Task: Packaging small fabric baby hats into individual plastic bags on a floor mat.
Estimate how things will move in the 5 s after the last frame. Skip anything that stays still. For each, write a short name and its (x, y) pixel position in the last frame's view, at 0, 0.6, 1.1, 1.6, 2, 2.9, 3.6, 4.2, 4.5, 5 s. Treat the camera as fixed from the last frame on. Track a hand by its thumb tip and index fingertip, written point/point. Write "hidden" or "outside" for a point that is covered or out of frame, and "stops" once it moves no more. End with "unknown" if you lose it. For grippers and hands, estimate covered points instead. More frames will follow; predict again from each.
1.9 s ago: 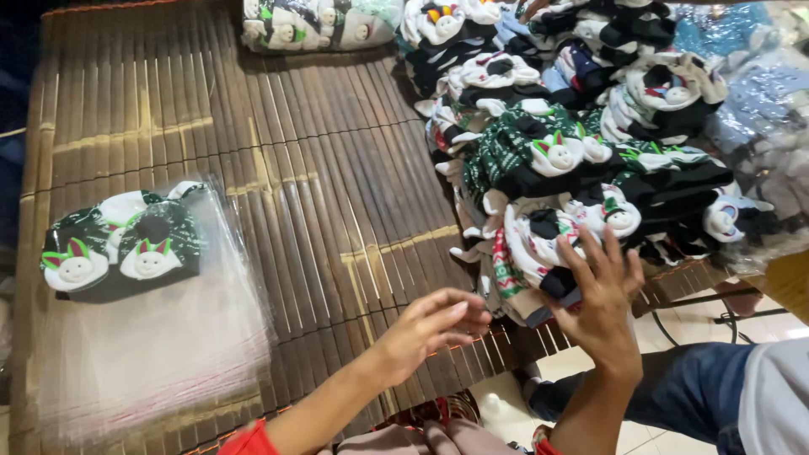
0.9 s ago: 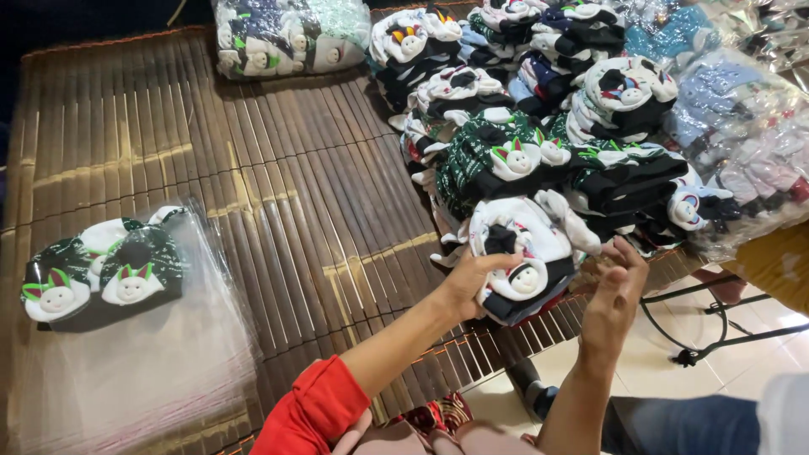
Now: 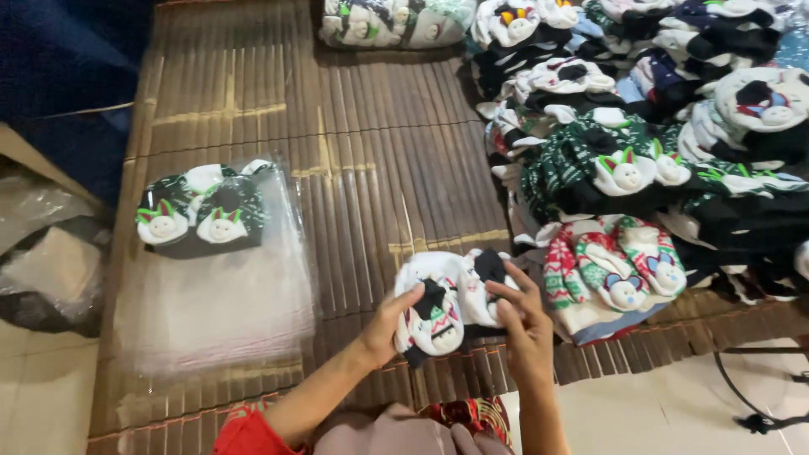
white baby hat with black brim: (453, 301) (392, 250) (392, 245) (402, 253) stops
white snowman bootie: (485, 286) (432, 246) (434, 242) (472, 258) (423, 271) hidden hidden (439, 280) (434, 282) (431, 286)
white snowman bootie: (434, 316) (395, 278) (380, 261) hidden hidden (389, 263) (408, 281) (407, 290) (406, 294) (405, 301)
left hand: (419, 291)/(438, 289) (392, 280)/(382, 243) (415, 286)/(423, 270) (418, 258)/(411, 255) (421, 253)/(415, 249) (392, 297)/(378, 251) (390, 299)/(399, 291) (398, 299)/(421, 281) (390, 300)/(410, 277) (399, 295)/(391, 286)
right hand: (499, 307)/(487, 291) (428, 290)/(430, 253) (447, 270)/(437, 251) (460, 280)/(464, 279) (423, 287)/(422, 283) (403, 294)/(382, 273) (410, 307)/(405, 294) (405, 312)/(396, 302) (400, 313)/(394, 308) (430, 301)/(416, 290)

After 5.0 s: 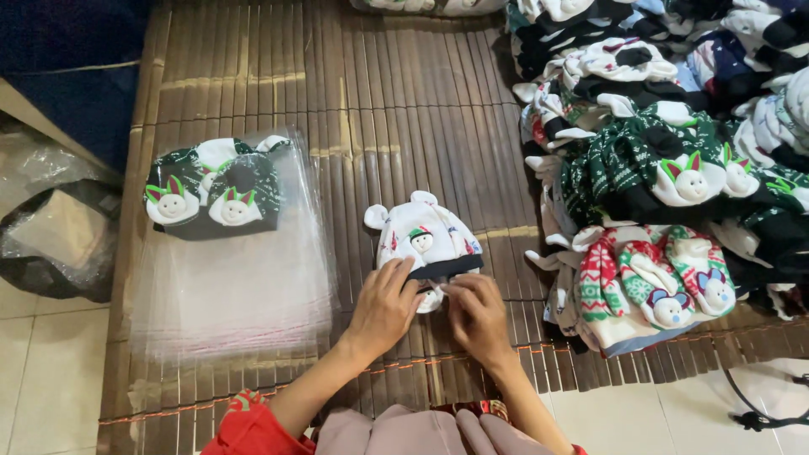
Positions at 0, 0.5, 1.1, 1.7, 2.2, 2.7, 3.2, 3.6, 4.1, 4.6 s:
white baby hat with black brim: (427, 240) (429, 239) (426, 243) (424, 242) (426, 242) (427, 243) (421, 249) (421, 249) (421, 242) (470, 254)
white snowman bootie: (456, 284) (451, 287) (455, 288) (456, 286) (460, 285) (458, 286) (455, 287) (455, 287) (453, 281) (505, 294)
white snowman bootie: (430, 300) (430, 299) (432, 302) (425, 301) (427, 300) (437, 300) (422, 302) (422, 302) (424, 293) (475, 302)
clear plastic bag: hidden hidden hidden hidden hidden hidden (235, 281) (247, 264) (282, 250) (350, 253)
left hand: (423, 292)/(415, 282) (425, 293)/(421, 288) (425, 295)/(426, 296) (412, 293)/(384, 237) (408, 285)/(390, 237) (445, 342)/(440, 272) (235, 265)/(192, 249) (250, 283)/(232, 277) (321, 298)/(285, 272) (376, 315)/(353, 274)
right hand: (455, 299)/(441, 287) (457, 278)/(467, 272) (457, 285)/(466, 286) (453, 270)/(457, 243) (459, 262)/(469, 243) (460, 290)/(453, 275) (347, 319)/(335, 298) (308, 311)/(301, 297) (442, 239)/(464, 219) (488, 258)/(512, 223)

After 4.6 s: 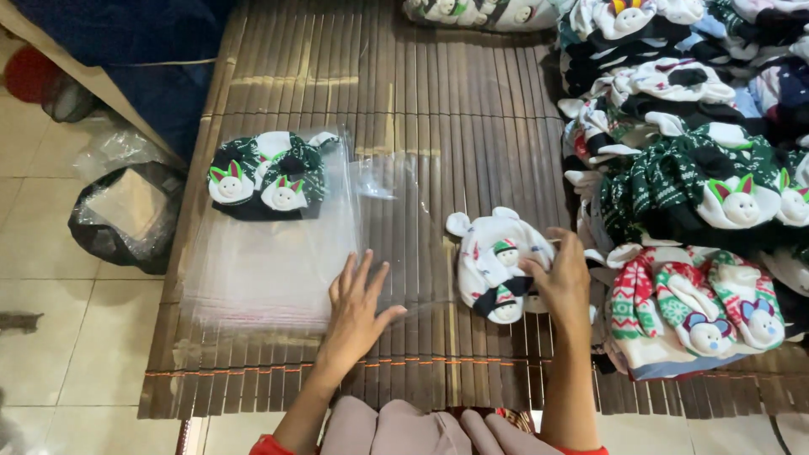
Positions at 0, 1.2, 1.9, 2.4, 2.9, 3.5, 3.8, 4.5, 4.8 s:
white baby hat with black brim: (503, 259) (522, 257) (505, 256) (518, 253) (510, 263) (451, 305) (450, 324) (440, 302) (468, 280)
clear plastic bag: (386, 246) (407, 233) (393, 239) (393, 240) (397, 242) (401, 242) (403, 244) (413, 242) (442, 244)
left hand: (404, 309)/(386, 267) (379, 315)/(396, 288) (403, 309)/(405, 279) (395, 311)/(396, 287) (406, 313)/(428, 279) (395, 312)/(413, 278) (404, 297)/(414, 266) (412, 320)/(445, 279) (449, 340)/(485, 306)
right hand: (521, 264)/(550, 232) (510, 292)/(518, 281) (462, 308)/(511, 279) (525, 292)/(539, 267) (519, 312)/(534, 279) (474, 356)/(472, 322) (481, 378)/(475, 342) (460, 351)/(458, 314) (471, 339)/(481, 303)

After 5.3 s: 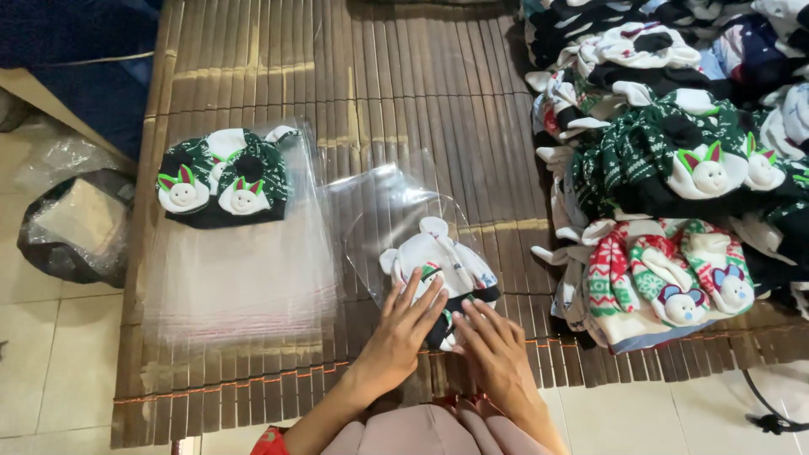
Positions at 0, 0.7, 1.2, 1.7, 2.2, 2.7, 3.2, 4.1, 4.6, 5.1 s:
white baby hat with black brim: (441, 272) (414, 242) (400, 209) (397, 215) (396, 213) (396, 220) (403, 223) (404, 225) (312, 109) (252, 75)
white snowman bootie: hidden hidden hidden (425, 250) (424, 249) (423, 259) (428, 245) (427, 266) (335, 148) (276, 102)
white snowman bootie: (449, 337) hidden hidden (391, 263) (390, 261) (386, 269) (384, 249) (390, 270) (297, 152) (240, 107)
clear plastic bag: (411, 246) (404, 245) (401, 237) (399, 245) (402, 243) (401, 251) (402, 231) (402, 237) (310, 119) (252, 83)
left hand: (414, 333)/(446, 292) (410, 333)/(446, 296) (409, 334)/(441, 293) (386, 347)/(417, 304) (366, 289)/(329, 254) (369, 300)/(328, 255) (356, 279)/(345, 253) (369, 275)/(350, 229) (275, 167)/(271, 147) (238, 126)/(223, 105)
right hand: (455, 346)/(455, 313) (420, 306)/(412, 268) (399, 270)/(390, 233) (492, 317)/(476, 303) (461, 255)/(469, 231) (457, 271)/(466, 230) (476, 262)/(479, 241) (454, 256)/(463, 232) (374, 147)/(371, 136) (321, 135)/(312, 111)

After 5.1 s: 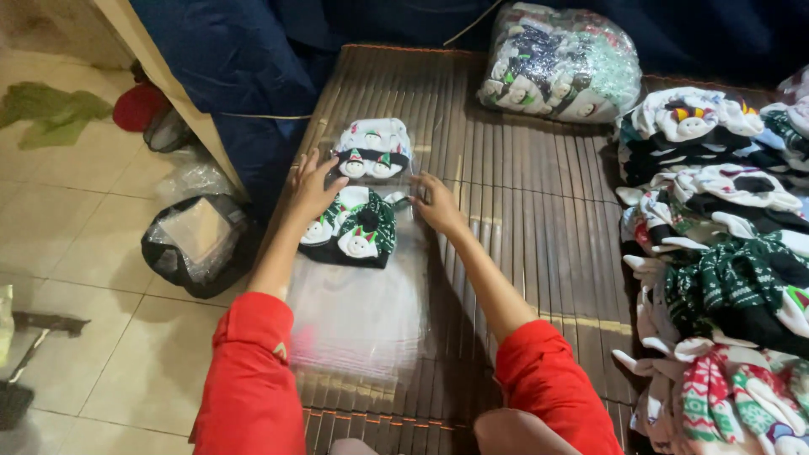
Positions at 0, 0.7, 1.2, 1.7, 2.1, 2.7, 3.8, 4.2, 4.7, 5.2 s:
red and green patterned baby hat: (746, 407) (746, 407) (746, 407) (727, 387) (788, 383) (558, 356) (502, 340) (492, 336) (483, 329) (490, 334)
red and green mouse bootie: outside outside outside outside (750, 376) (669, 357) (629, 350) (591, 350) (557, 354) (516, 341)
red and green mouse bootie: (762, 417) (762, 417) (762, 417) (741, 384) (665, 376) (563, 364) (489, 325) (480, 340) (471, 324) (473, 325)
left hand: (346, 178)/(338, 159) (310, 224)/(294, 206) (350, 240)/(330, 203) (484, 377)/(502, 338) (690, 413)/(717, 415) (523, 291)/(571, 315) (503, 358)/(517, 347) (493, 412)/(500, 357) (502, 355)/(496, 352) (493, 334)/(493, 328)
right hand: (411, 199)/(409, 178) (453, 305)/(444, 293) (568, 373)/(571, 339) (675, 453)/(719, 376) outside/(807, 411) (528, 397)/(533, 371) (604, 376)/(606, 341) (595, 381)/(616, 344) (579, 371)/(571, 361) (498, 372)/(492, 359)

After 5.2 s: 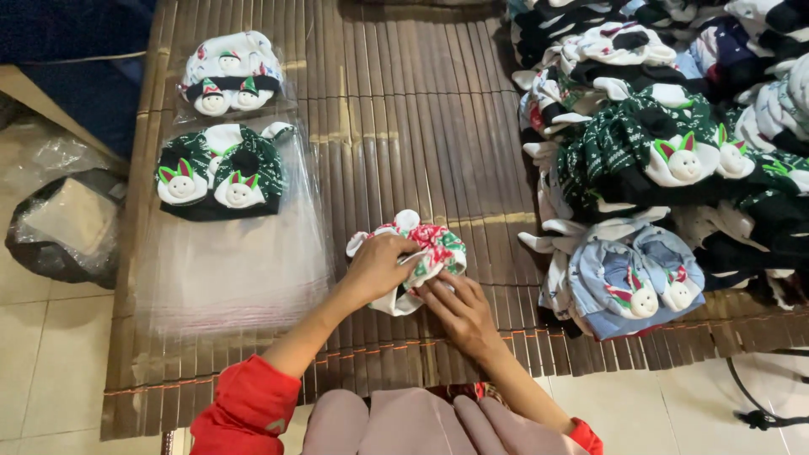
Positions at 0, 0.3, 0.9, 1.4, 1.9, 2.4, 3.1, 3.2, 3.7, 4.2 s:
red and green mouse bootie: (431, 264) (430, 268) hidden hidden (441, 293) (441, 293) (441, 293) (444, 297) (430, 302) hidden
red and green mouse bootie: (392, 257) (393, 258) (396, 258) (380, 273) (449, 269) (404, 291) (404, 314) (407, 315) (395, 311) (387, 313)
left hand: (416, 261)/(416, 255) (428, 255)/(423, 251) (410, 295)/(420, 262) (396, 313)/(380, 270) (398, 308)/(410, 297) (390, 312)/(405, 286) (391, 315)/(399, 296) (391, 317)/(392, 295) (385, 311)/(390, 302) (372, 315)/(372, 303)
right hand: (422, 296)/(414, 287) (426, 294)/(420, 283) (449, 294)/(441, 291) (401, 298)/(377, 275) (446, 289)/(461, 272) (408, 318)/(399, 305) (420, 336)/(414, 321) (443, 322)/(434, 308) (440, 306)/(433, 302) (409, 311)/(403, 296)

